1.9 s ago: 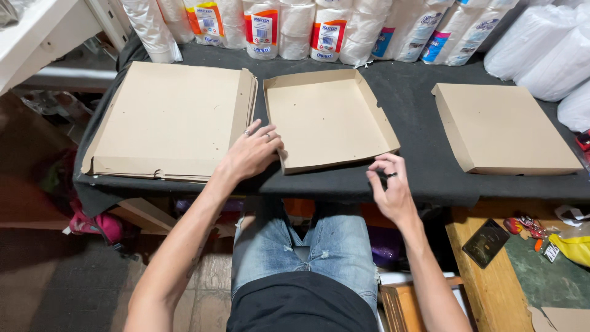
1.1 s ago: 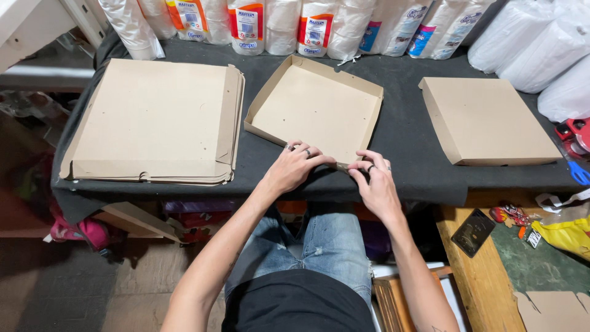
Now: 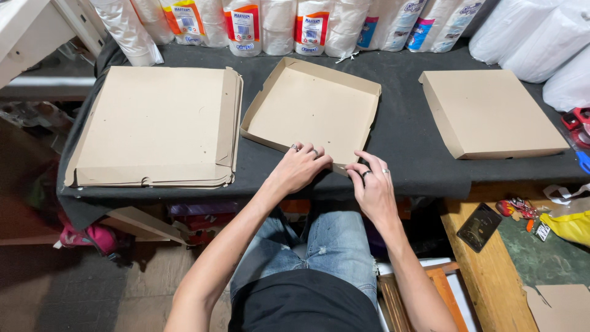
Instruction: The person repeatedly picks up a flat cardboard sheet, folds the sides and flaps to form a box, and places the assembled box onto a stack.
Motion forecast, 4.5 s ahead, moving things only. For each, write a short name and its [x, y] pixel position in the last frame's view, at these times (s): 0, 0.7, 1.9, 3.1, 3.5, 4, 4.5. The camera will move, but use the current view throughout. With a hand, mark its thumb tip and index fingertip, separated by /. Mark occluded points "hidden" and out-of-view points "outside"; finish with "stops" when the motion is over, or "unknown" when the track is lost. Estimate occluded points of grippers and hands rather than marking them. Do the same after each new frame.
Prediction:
brown cardboard box tray: [313, 114] [330, 123] [319, 127] [163, 118] [152, 112] [153, 120] [156, 123]
left hand: [330, 166]/[323, 163] [260, 153]/[272, 146] [277, 171]/[300, 153] [199, 150]/[187, 157] [185, 148]/[171, 150] [197, 153]/[205, 159] [202, 196]/[182, 152]
right hand: [348, 171]/[349, 168] [403, 165]/[403, 164] [392, 174]/[388, 177] [383, 151]/[386, 145] [382, 150]/[385, 146] [380, 151]/[385, 147] [353, 158]/[357, 152]

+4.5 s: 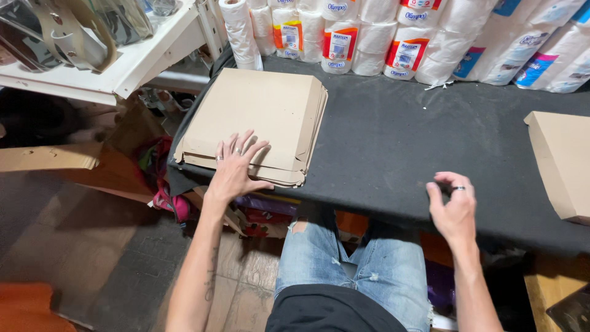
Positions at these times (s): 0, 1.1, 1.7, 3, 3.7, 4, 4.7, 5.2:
brown cardboard box tray: [570, 166] [570, 166] [570, 166] [570, 166] [570, 166] outside [524, 149] [461, 114]
left hand: [274, 189]/[267, 147] [193, 153]/[184, 121] [193, 166]/[188, 131] [191, 161]/[197, 143] [366, 179]/[373, 175] [374, 172]/[380, 169] [367, 147]/[368, 142] [374, 116]/[370, 92]
right hand: [431, 186]/[436, 179] [293, 177]/[292, 164] [288, 184]/[293, 170] [291, 181]/[293, 179] outside outside [586, 185]/[576, 187] [518, 159]/[523, 147]

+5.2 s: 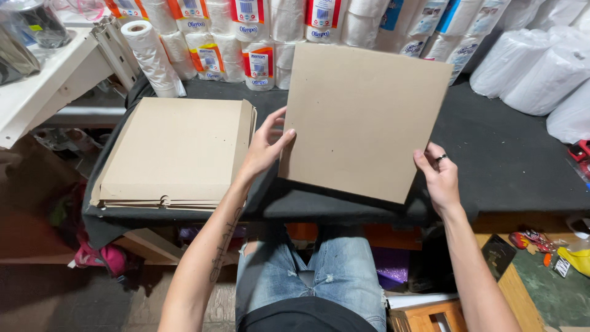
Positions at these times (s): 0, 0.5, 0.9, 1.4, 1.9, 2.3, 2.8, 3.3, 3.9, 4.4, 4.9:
brown cardboard box tray: [361, 122] [333, 151] [330, 147] [331, 146] [343, 146] [338, 143] [319, 143] [323, 146] [337, 144] [320, 143] [335, 149]
left hand: [294, 132]/[286, 109] [278, 155]/[288, 142] [309, 184]/[298, 183] [304, 180]/[299, 181] [296, 183]/[302, 176] [333, 195]/[330, 190] [337, 190]/[344, 192] [317, 186]/[334, 185] [323, 196]/[323, 184] [330, 193]/[345, 189] [272, 177]/[286, 174]
right hand: [415, 151]/[418, 141] [398, 184]/[396, 169] [387, 194]/[384, 192] [390, 191]/[391, 191] [391, 191]/[391, 190] [348, 205]/[347, 201] [359, 195]/[360, 193] [378, 194]/[379, 192] [338, 205]/[340, 204] [356, 198]/[356, 195] [398, 189]/[398, 188]

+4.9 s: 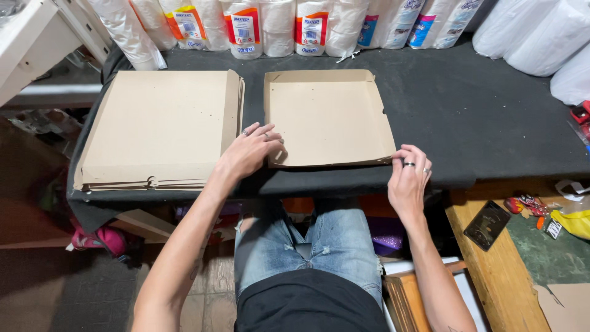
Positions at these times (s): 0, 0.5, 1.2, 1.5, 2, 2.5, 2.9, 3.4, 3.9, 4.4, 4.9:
brown cardboard box tray: [327, 120] [328, 118] [307, 116] [311, 127] [313, 119] [150, 72] [160, 121] stops
left hand: [264, 152]/[278, 149] [316, 175]/[311, 166] [336, 171]/[338, 163] [315, 179]/[325, 172] [263, 166]/[292, 140] [202, 136]/[196, 146] [194, 148]/[184, 152] [174, 175]/[194, 189] [92, 149]/[74, 164] [108, 151]/[77, 164] [82, 147]/[76, 154]
right hand: [395, 160]/[395, 158] [325, 185]/[327, 181] [352, 171]/[353, 169] [384, 175]/[384, 176] [401, 151]/[399, 147] [390, 149]/[389, 150] [385, 153]/[387, 151] [381, 154]/[383, 153] [376, 155]/[377, 155] [373, 156]/[373, 156] [372, 158]/[372, 159]

